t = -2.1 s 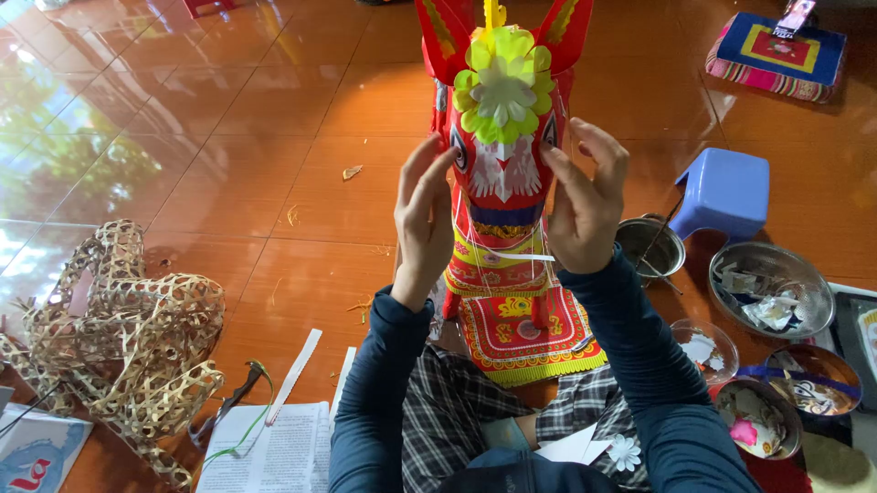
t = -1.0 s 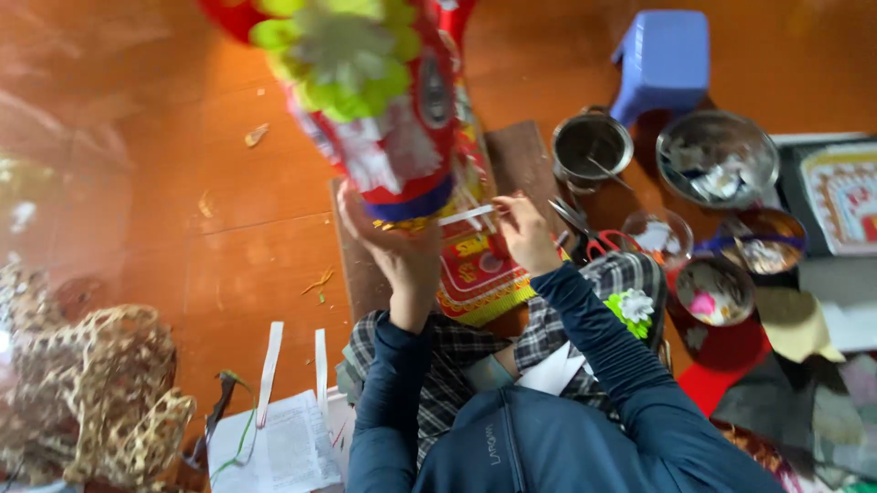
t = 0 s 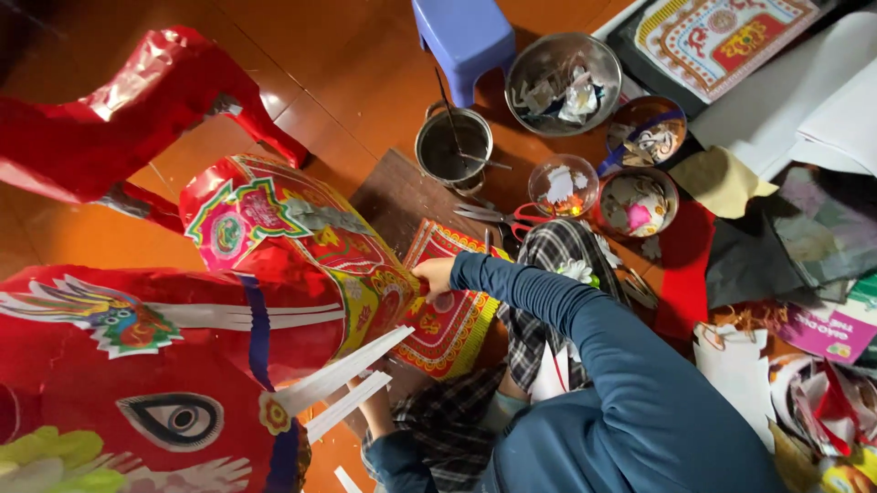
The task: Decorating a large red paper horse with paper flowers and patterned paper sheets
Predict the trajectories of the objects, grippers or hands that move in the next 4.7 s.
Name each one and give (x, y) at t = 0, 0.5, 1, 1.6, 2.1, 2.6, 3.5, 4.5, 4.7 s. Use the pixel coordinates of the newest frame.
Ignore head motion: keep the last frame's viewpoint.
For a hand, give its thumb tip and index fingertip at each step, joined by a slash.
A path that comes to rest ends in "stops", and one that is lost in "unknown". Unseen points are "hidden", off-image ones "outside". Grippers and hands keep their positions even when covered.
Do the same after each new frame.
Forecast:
decorated red paper horse: (267, 281) (240, 151) outside outside outside outside hidden hidden hidden
plain red paper horse: (116, 120) (116, 120) (116, 120) (116, 120) (116, 120) (116, 120) (116, 120) (185, 194) (223, 217)
left hand: (355, 351)/(340, 343) (318, 290)/(271, 284) (466, 241)/(463, 254) (464, 252)/(462, 262) (465, 248)/(464, 258) (476, 250)/(471, 259) (385, 346)/(384, 342) (361, 347)/(343, 347) (346, 363)/(327, 362)
right hand: (428, 310)/(419, 288) (409, 242)/(411, 231) outside outside outside (616, 2)/(614, 2) (238, 226)/(249, 217) (212, 269)/(200, 258) (254, 299)/(247, 283)

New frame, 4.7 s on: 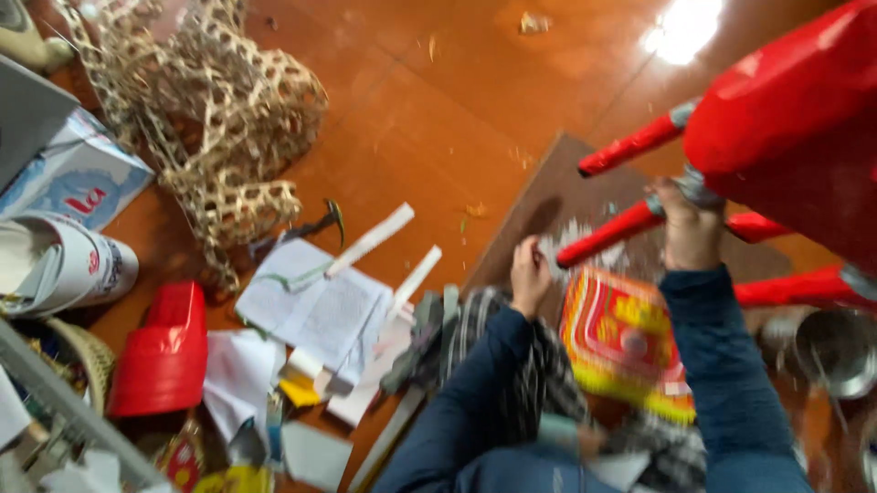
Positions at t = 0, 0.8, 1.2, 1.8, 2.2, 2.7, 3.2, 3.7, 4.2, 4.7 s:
plain red paper horse: (792, 123) outside stops
left hand: (538, 257)/(537, 237) (559, 265)/(565, 247) (570, 253)/(566, 253) (572, 259)/(574, 261) (707, 458)/(717, 460) (719, 474)/(706, 457) (739, 474)/(722, 463) outside/(774, 474) (748, 492)/(775, 463) (738, 483)/(756, 450)
right hand: (664, 185)/(682, 170) (651, 407)/(649, 380) outside outside outside outside outside outside outside outside

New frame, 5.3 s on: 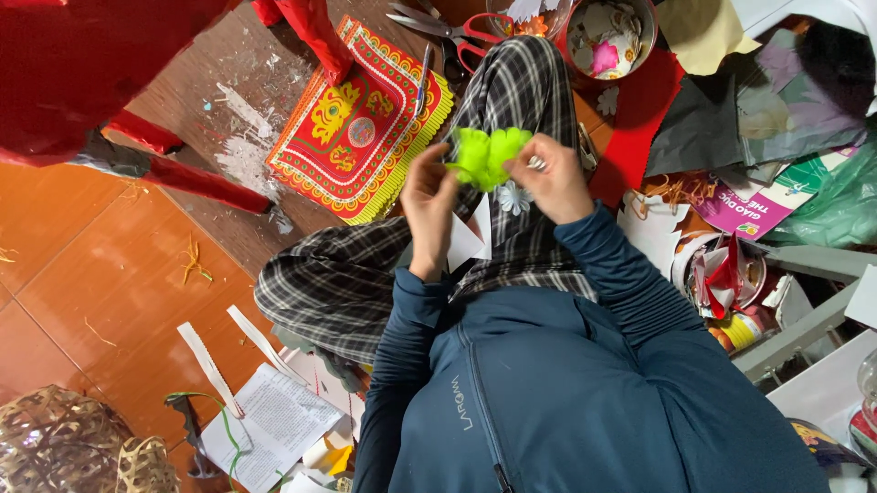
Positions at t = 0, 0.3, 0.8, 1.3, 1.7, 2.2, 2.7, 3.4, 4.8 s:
lime green paper flower: (473, 157) (470, 162) (492, 176) (428, 160) (445, 168) (469, 164) (494, 182) (496, 189) (490, 191)
lime green paper flower: (510, 151) (517, 166) (503, 169) (511, 207) (601, 112) (582, 119) stops
small white paper flower: (536, 163) (547, 165) (527, 172) (583, 141) (617, 121) (575, 102) (575, 102) (562, 112) (585, 110)
left hand: (461, 171)/(444, 143) (452, 185)/(468, 165) (493, 188)/(489, 189) (417, 172)/(408, 174) (429, 193)/(403, 162) (449, 189)/(434, 162) (466, 205)/(466, 179) (463, 212)/(469, 185) (464, 213)/(469, 185)
right hand: (503, 162)/(516, 166) (507, 170)/(526, 176) (493, 180)/(504, 186) (512, 203)/(502, 196) (591, 113)/(606, 111) (611, 126)/(614, 122) (564, 113)/(583, 106) (556, 119)/(577, 117) (576, 108)/(592, 106)

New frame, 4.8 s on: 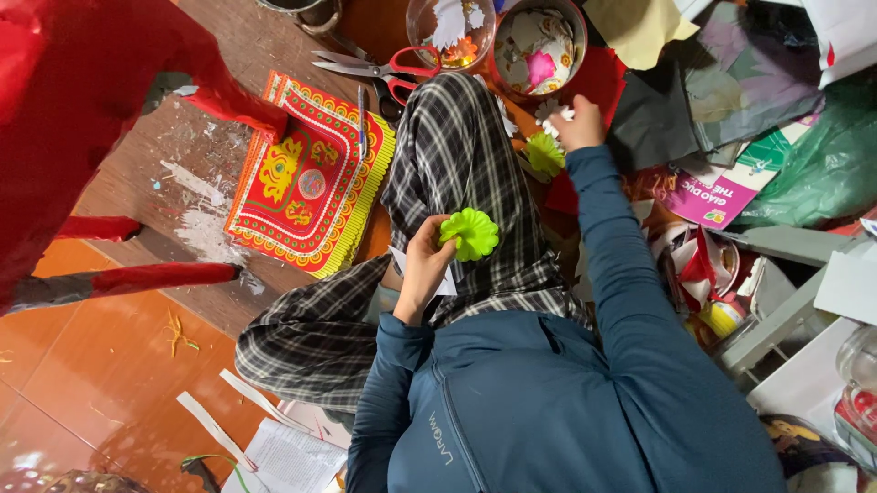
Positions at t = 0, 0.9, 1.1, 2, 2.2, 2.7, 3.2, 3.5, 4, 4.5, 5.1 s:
lime green paper flower: (470, 234) (430, 106) outside (474, 23) (475, 8) stops
small white paper flower: (558, 122) (451, 86) outside outside outside stops
left hand: (454, 246)/(455, 219) (376, 230)/(333, 206) (260, 329)/(250, 318) (288, 312)/(281, 310) (287, 297)/(278, 297) (276, 286)/(274, 286) (320, 238)/(291, 228) (383, 164)/(351, 151) (389, 163)/(373, 165) (414, 138)/(405, 147) (411, 189)/(411, 162)
right hand: (551, 115)/(567, 110) (467, 53)/(473, 55) outside outside (408, 11)/outside outside (321, 69)/(315, 68) (305, 123)/(295, 116) (294, 123)/(286, 120) (313, 127)/(319, 129) (241, 8)/(234, 24)

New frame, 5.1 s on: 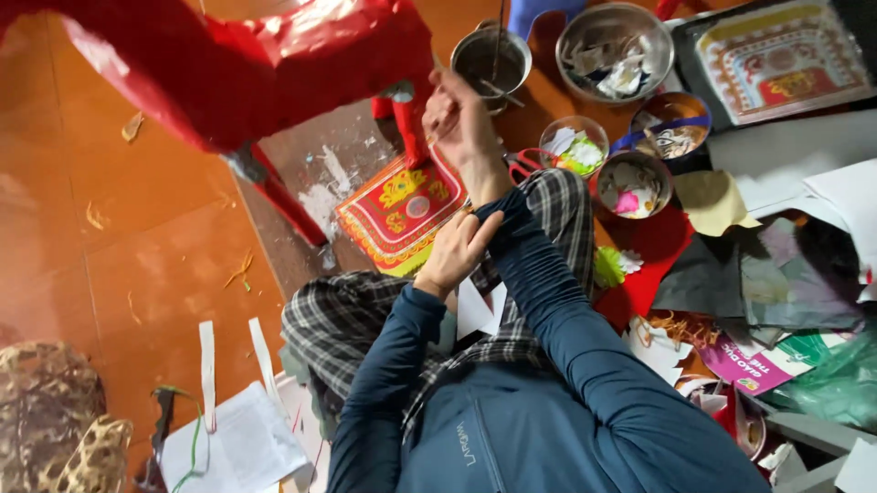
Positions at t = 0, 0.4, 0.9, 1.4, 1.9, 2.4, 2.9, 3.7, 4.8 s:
plain red paper horse: (267, 75) (267, 75) (267, 75) (267, 75) (267, 75) (267, 75) (267, 75) (267, 75) (268, 110)
thin glue brush stick: (502, 93) (502, 93) (502, 93) (502, 93) (502, 93) (502, 93) (502, 93) (471, 66) (476, 99)
left hand: (488, 232)/(500, 210) (480, 259)/(478, 254) (491, 265)/(488, 243) (408, 259)/(399, 256) (295, 234)/(291, 245) (278, 251)/(281, 245) (346, 259)/(356, 269) (333, 263)/(332, 267) (329, 261)/(285, 257)
right hand: (449, 71)/(436, 78) (470, 91)/(467, 93) (529, 70)/(508, 62) (407, 272)/(379, 239) (352, 372)/(350, 349) (396, 362)/(383, 367) (385, 286)/(377, 283) (487, 91)/(475, 72) (489, 105)/(480, 110)

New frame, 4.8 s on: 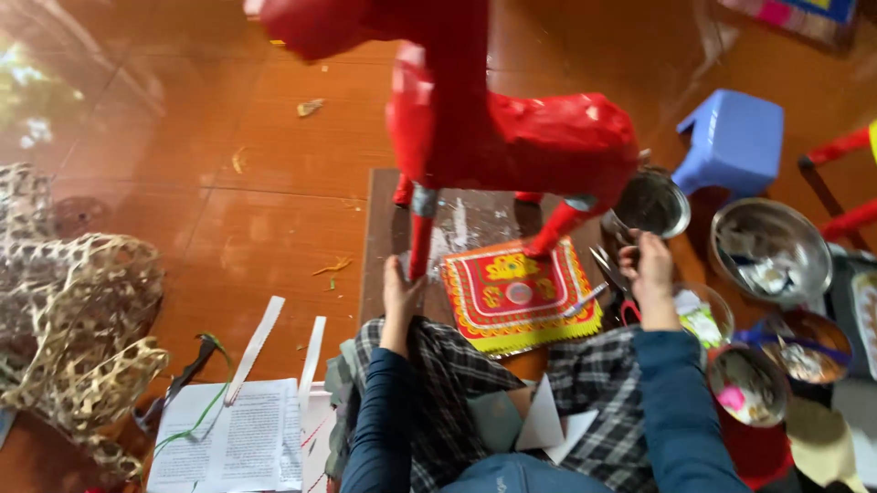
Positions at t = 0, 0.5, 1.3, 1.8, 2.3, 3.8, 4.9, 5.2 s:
plain red paper horse: (500, 140) (514, 150) (529, 155) (513, 147) (511, 152) (505, 143) (500, 145) (495, 137)
thin glue brush stick: (641, 219) (507, 91) (517, 202) (624, 217) (580, 223) (662, 201) (642, 227) (641, 229)
left hand: (428, 276)/(396, 251) (443, 281)/(423, 258) (443, 275)/(424, 259) (440, 274)/(427, 261) (440, 274)/(425, 261) (437, 269)/(424, 256) (437, 271)/(421, 256) (437, 282)/(414, 258)
right hand: (645, 230)/(633, 229) (542, 168)/(534, 146) (520, 252)/(515, 250) (612, 260)/(611, 260) (557, 255)/(555, 259) (651, 248)/(639, 238) (643, 261)/(648, 250) (649, 262)/(647, 253)

